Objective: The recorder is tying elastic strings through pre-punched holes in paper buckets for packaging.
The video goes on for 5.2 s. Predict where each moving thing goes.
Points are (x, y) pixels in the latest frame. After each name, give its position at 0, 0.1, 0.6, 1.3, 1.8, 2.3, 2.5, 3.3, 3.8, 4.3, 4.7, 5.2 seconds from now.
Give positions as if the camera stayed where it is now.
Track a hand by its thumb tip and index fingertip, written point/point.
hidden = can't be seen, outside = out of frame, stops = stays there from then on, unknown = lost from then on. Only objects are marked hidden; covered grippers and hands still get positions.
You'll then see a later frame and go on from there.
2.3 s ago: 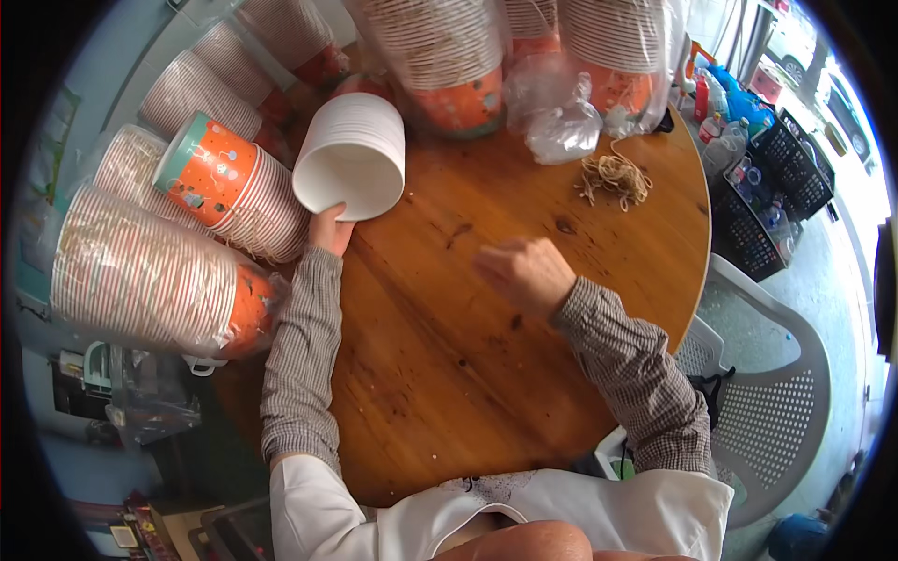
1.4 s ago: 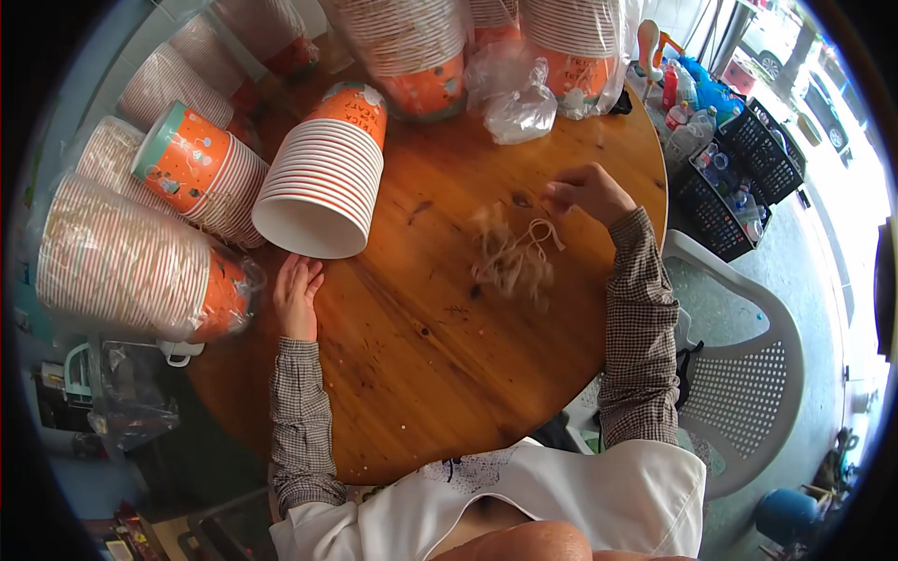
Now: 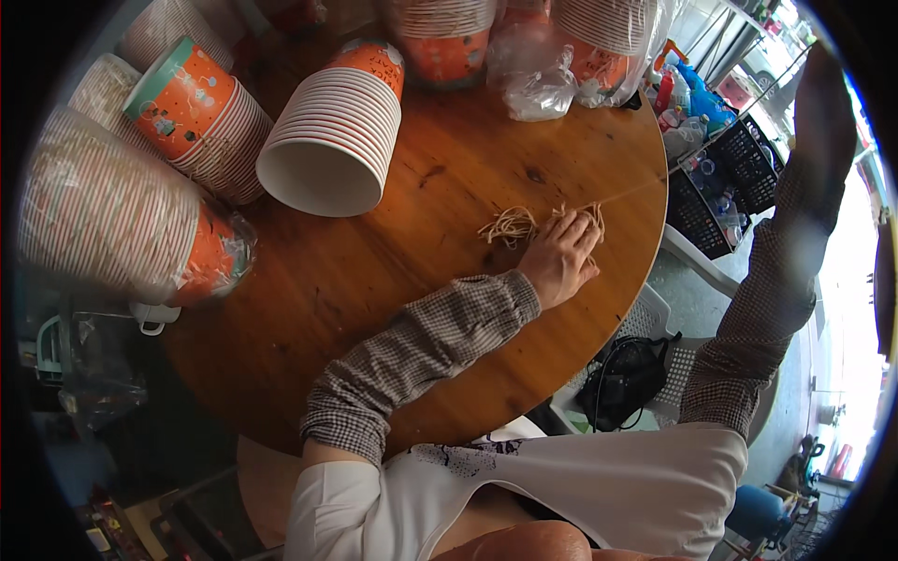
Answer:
stack of nested orange paper buckets: (334, 129) (334, 129) (334, 129) (334, 129) (334, 129) (334, 129) (334, 129) (312, 136) (296, 141) stops
orange printed paper bucket: hidden hidden hidden hidden hidden hidden hidden (343, 178) (344, 166) (334, 203) (300, 240) (277, 237)
tangled bundle of tan elastic strings: (540, 224) (540, 214) (559, 221) stops
single tan elastic string: (659, 177) (629, 190) (483, 256) (483, 247) (467, 258) (467, 256) (491, 255) (415, 164) (423, 150) (410, 207) (384, 223) (438, 249)
left hand: (593, 271)/(597, 228) (591, 247)/(598, 217) (353, 235)/(388, 243) (360, 239)/(365, 234) (330, 245)/(358, 277) (363, 262)/(357, 259) (319, 230)/(302, 217) (301, 193)/(289, 198) (312, 196)/(301, 185) (267, 219)/(257, 215) (250, 242)/(246, 242) (324, 252)/(323, 243)

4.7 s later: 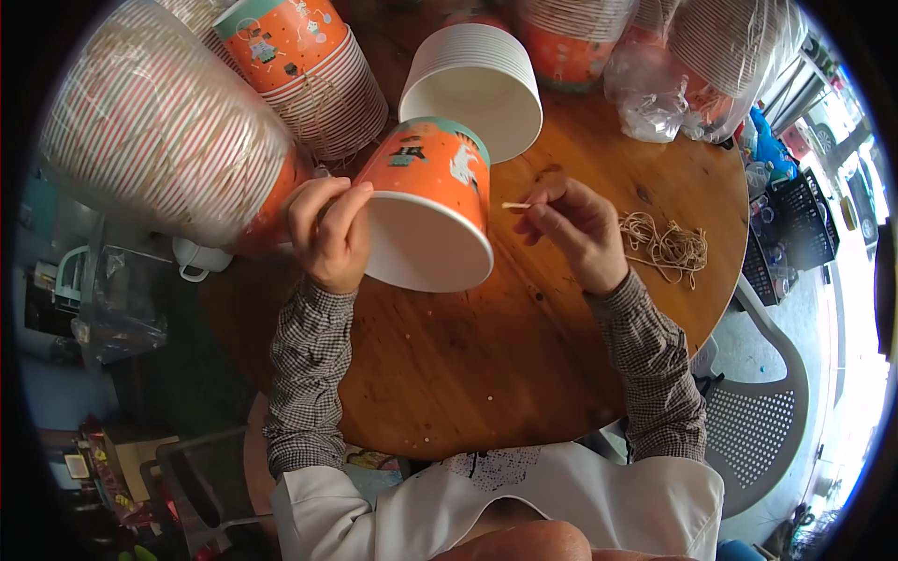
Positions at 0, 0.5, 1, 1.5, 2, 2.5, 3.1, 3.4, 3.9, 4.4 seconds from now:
orange printed paper bucket: (425, 202) (389, 193) (410, 188) (419, 191) (423, 194) (408, 205) (389, 221) stops
single tan elastic string: (522, 206) (576, 247) (578, 248) (574, 249) (571, 244) (569, 246) (562, 250) stops
left hand: (358, 191)/(361, 188) (445, 222)/(439, 212) (458, 261)/(455, 240) (470, 272)/(458, 272) (478, 278)/(470, 253) (459, 256)/(458, 236) (451, 258)/(446, 236) (455, 253)/(450, 235) (441, 248)/(436, 227) (452, 255)/(451, 245)
right hand: (538, 206)/(534, 205) (490, 239)/(486, 240) (491, 254)/(499, 244) (492, 264)/(498, 253) (485, 266)/(493, 255) (485, 262)/(489, 254) (476, 274)/(477, 252) stops

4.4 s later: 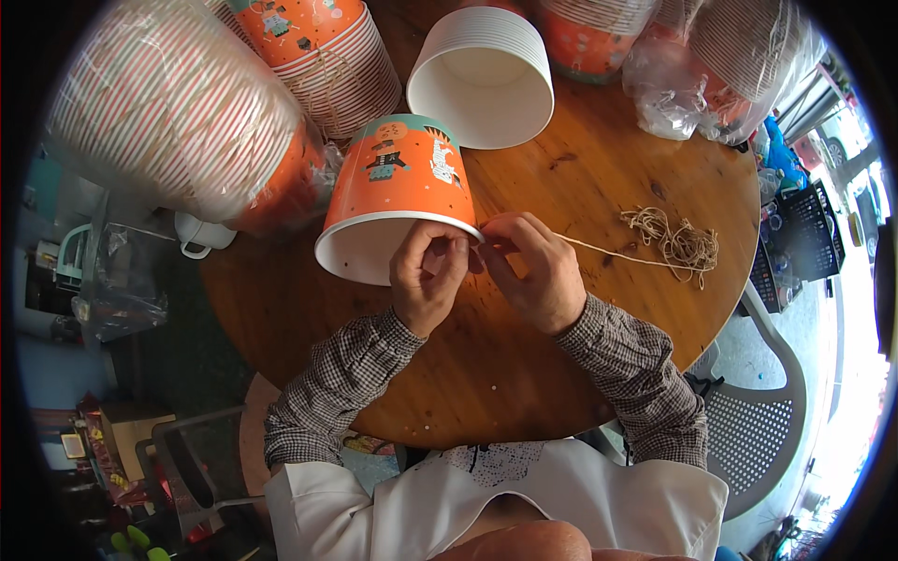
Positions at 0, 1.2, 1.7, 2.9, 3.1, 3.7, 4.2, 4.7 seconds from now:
orange printed paper bucket: (400, 196) (397, 192) (398, 187) (384, 189) (401, 165) (398, 171) (419, 170) (414, 166)
single tan elastic string: (575, 241) (583, 240) (577, 233) (589, 275) (533, 276) (478, 222) (495, 239) (486, 247)
left hand: (464, 239)/(463, 228) (477, 232)/(468, 221) (473, 247)/(475, 231) (467, 259)/(484, 240) (473, 245)/(479, 227) (435, 218)/(438, 201) (477, 249)/(482, 240) (455, 232)/(468, 225)
right hand: (487, 254)/(488, 233) (490, 233)/(484, 221) (493, 233)/(484, 205) (498, 263)/(493, 248) (497, 254)/(495, 243) (512, 238)/(509, 228) (513, 237)/(512, 222) (501, 237)/(500, 222)

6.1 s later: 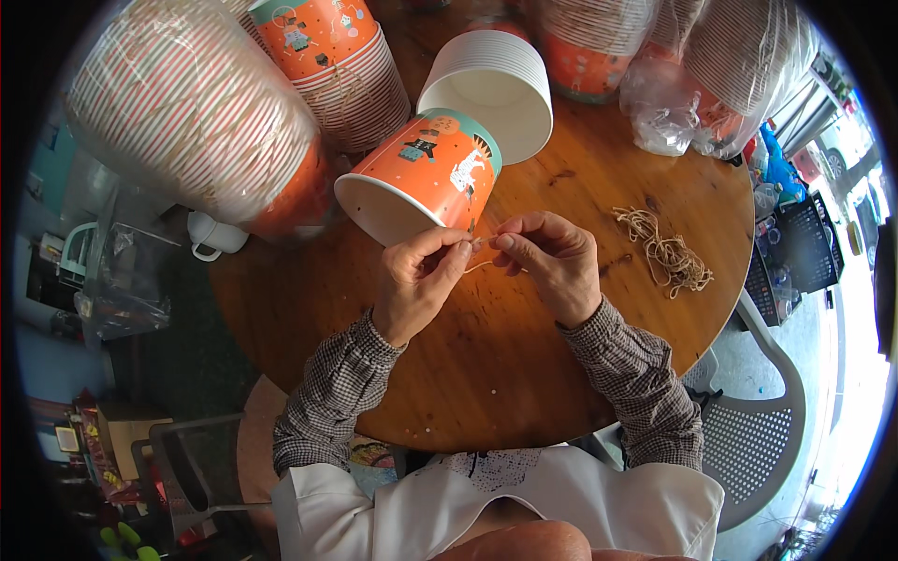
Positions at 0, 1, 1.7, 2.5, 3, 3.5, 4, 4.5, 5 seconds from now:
single tan elastic string: (481, 255) (486, 256) (485, 257) (486, 256) (486, 259) (494, 259) (486, 243) (489, 251) (483, 283)
left hand: (466, 244)/(472, 241) (474, 254)/(475, 244) (476, 252)/(486, 246) (478, 249)/(481, 244) (468, 246)/(481, 247) (472, 249)/(477, 241) (462, 246)/(462, 239) (474, 255)/(490, 239) (460, 225)/(471, 212)
right hand: (507, 238)/(501, 229) (494, 267)/(498, 254) (494, 254)/(495, 242) (495, 259)/(504, 249) (495, 258)/(495, 241) (513, 242)/(512, 230) (516, 230)/(513, 234) (500, 272)/(504, 249) (507, 345)/(497, 340)

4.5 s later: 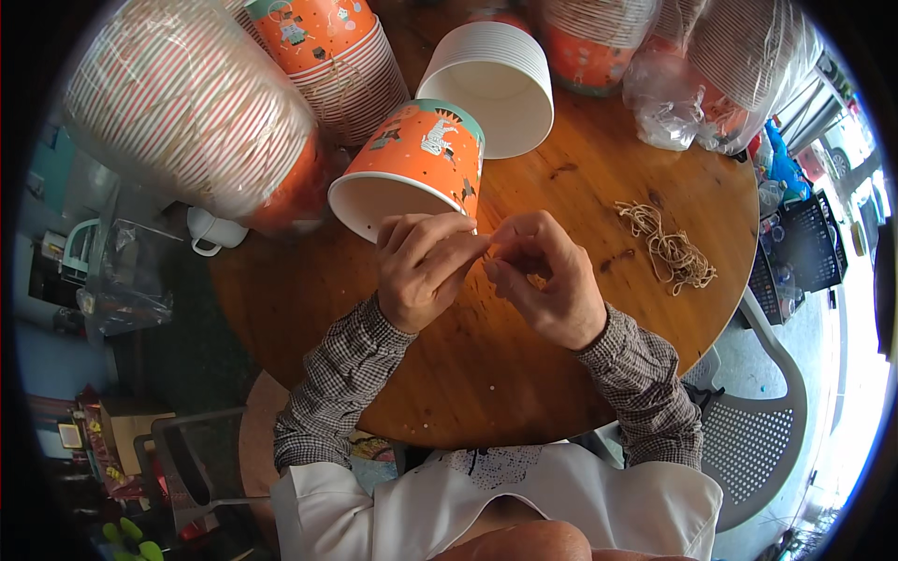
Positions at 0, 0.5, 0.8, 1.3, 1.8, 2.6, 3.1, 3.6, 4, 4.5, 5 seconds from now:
orange printed paper bucket: (410, 171) (416, 163) (428, 176) (477, 187) (491, 188) (500, 212) (463, 176) (443, 168) stops
single tan elastic string: (487, 245) (481, 277) (522, 287) (590, 234) (621, 218) (621, 213) (599, 187) (532, 201) (532, 197) (538, 200) (488, 206)
left hand: (472, 249)/(488, 233) (458, 219)/(469, 206) (444, 258)/(447, 251) (474, 270)/(495, 242) (494, 265)/(503, 252) (521, 280)/(519, 280) (396, 240)/(405, 224) (492, 260)/(546, 272) (518, 256)/(549, 291) (526, 274)/(512, 306) (487, 268)/(475, 286)
right hand: (498, 266)/(503, 243) (505, 342)/(493, 336) (568, 303)/(572, 292) (633, 211)/(627, 202) (660, 199)/(649, 184) (670, 180)/(659, 163) (694, 217)/(674, 194) (607, 215)/(587, 201) (620, 224)/(602, 210) (590, 236)/(578, 220) (505, 289)/(503, 287)

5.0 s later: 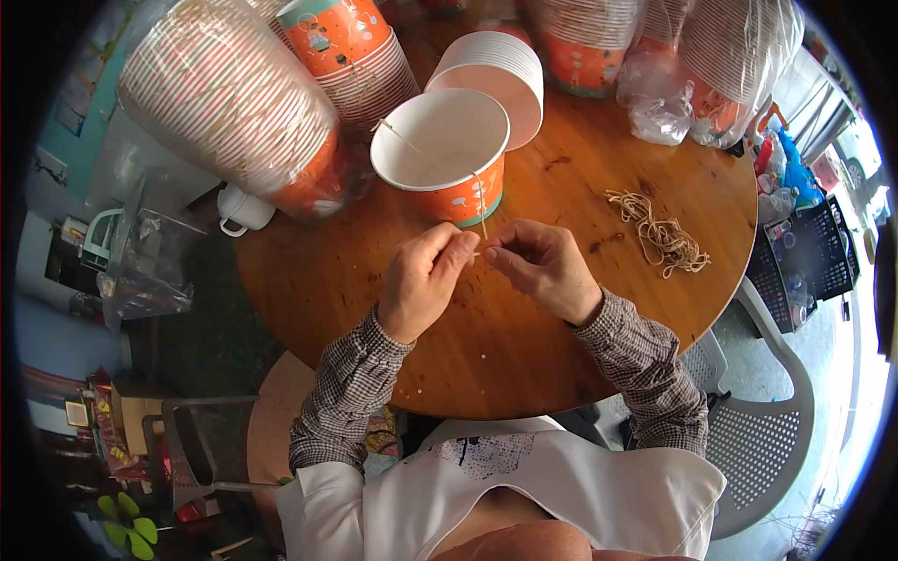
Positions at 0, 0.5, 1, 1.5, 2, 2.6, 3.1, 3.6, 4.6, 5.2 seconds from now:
orange printed paper bucket: (442, 154) (442, 154) (442, 154) (442, 154) (431, 175) (435, 178) (435, 172) (436, 168) (460, 193) (460, 193)
single tan elastic string: (474, 182) (479, 183) (481, 184) (475, 185) (568, 112) (503, 187) (505, 177) (502, 168) (480, 208) (493, 216)
left hand: (472, 234)/(464, 253) (470, 235)/(467, 259) (473, 244)/(470, 246) (472, 239)/(471, 225) (360, 209)/(376, 189) (449, 239)/(451, 198) (428, 238)/(429, 202) (444, 209)/(448, 188) (397, 241)/(412, 269) outside/(383, 548)
right hand: (489, 255)/(489, 255) (493, 251)/(495, 252) (497, 253)/(500, 246) (507, 238)/(507, 242) (663, 115)/(657, 113) (545, 169)/(544, 179) (529, 185)/(529, 195) (521, 193)/(519, 201) (505, 207)/(505, 215) (535, 217)/(527, 219)

